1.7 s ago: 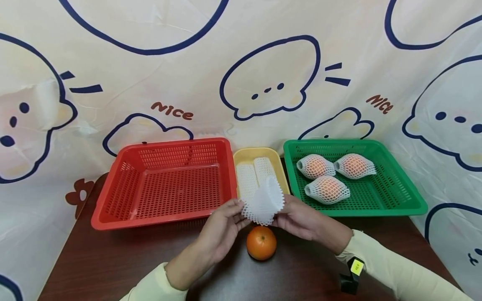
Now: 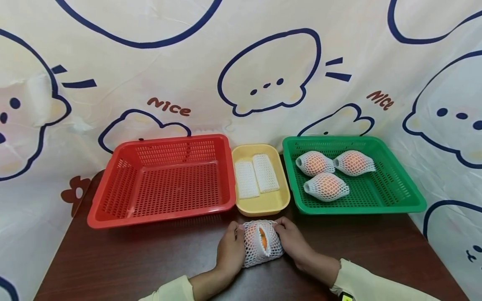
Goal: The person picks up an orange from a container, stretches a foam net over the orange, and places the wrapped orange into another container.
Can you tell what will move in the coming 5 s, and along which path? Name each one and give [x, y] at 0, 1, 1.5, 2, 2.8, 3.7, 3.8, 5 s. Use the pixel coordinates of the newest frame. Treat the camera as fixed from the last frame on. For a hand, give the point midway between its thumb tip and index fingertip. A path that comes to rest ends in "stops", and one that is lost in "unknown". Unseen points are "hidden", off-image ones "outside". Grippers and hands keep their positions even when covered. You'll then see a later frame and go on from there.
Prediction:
orange: [261, 241] [257, 232] [257, 231] [246, 220] [254, 221] [263, 209] [262, 209] [278, 199]
white foam net sleeve: [261, 243] [257, 235] [257, 233] [246, 222] [255, 223] [263, 211] [262, 212] [278, 201]
left hand: [239, 229] [238, 222] [242, 220] [238, 208] [240, 210] [245, 203] [248, 205] [251, 208]
right hand: [268, 226] [262, 215] [259, 216] [263, 222] [250, 217] [260, 205] [260, 206] [277, 195]

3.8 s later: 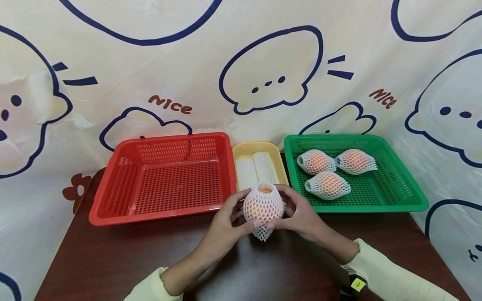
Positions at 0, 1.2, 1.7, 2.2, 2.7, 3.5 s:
orange: [264, 207] [279, 198] [322, 175] [365, 166] [375, 176] hidden
white foam net sleeve: [264, 210] [279, 199] [322, 176] [365, 167] [374, 176] hidden
left hand: [249, 203] [252, 206] [249, 204] [277, 207] [307, 208] unknown
right hand: [261, 204] [279, 193] [323, 173] [362, 163] [367, 176] unknown

